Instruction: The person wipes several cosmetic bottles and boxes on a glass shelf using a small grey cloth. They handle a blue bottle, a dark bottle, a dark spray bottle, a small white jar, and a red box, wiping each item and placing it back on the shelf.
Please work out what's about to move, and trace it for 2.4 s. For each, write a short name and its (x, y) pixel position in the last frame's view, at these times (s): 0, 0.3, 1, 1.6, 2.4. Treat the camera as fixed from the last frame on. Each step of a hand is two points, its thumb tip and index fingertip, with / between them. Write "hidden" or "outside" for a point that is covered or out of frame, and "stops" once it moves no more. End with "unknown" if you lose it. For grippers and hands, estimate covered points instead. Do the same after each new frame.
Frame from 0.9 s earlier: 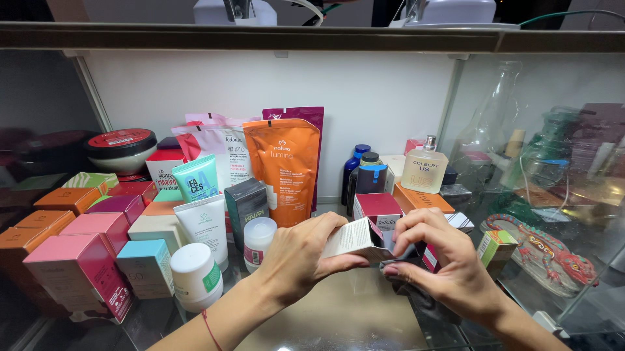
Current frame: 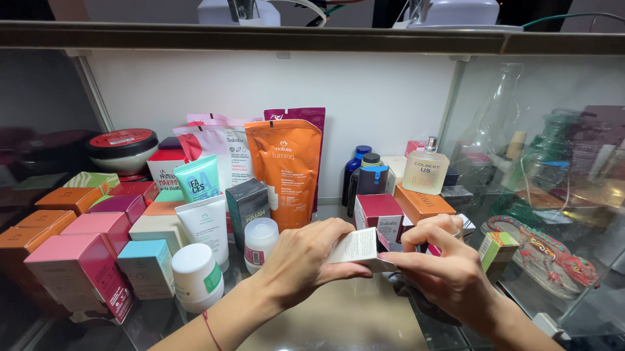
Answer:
small white cosmetic carton: (359, 249) (361, 248) (357, 252) (357, 248) (359, 284)
beige foundation dropper bottle: hidden hidden hidden (406, 231) (424, 243)
left hand: (367, 273)/(350, 237) (367, 275)/(350, 237) (370, 277)/(355, 242) (372, 268)/(351, 240) (373, 318)/(339, 273)
right hand: (396, 261)/(381, 259) (392, 252)/(390, 241) (388, 257)/(381, 250) (451, 214)/(438, 206) (467, 202)/(457, 197)

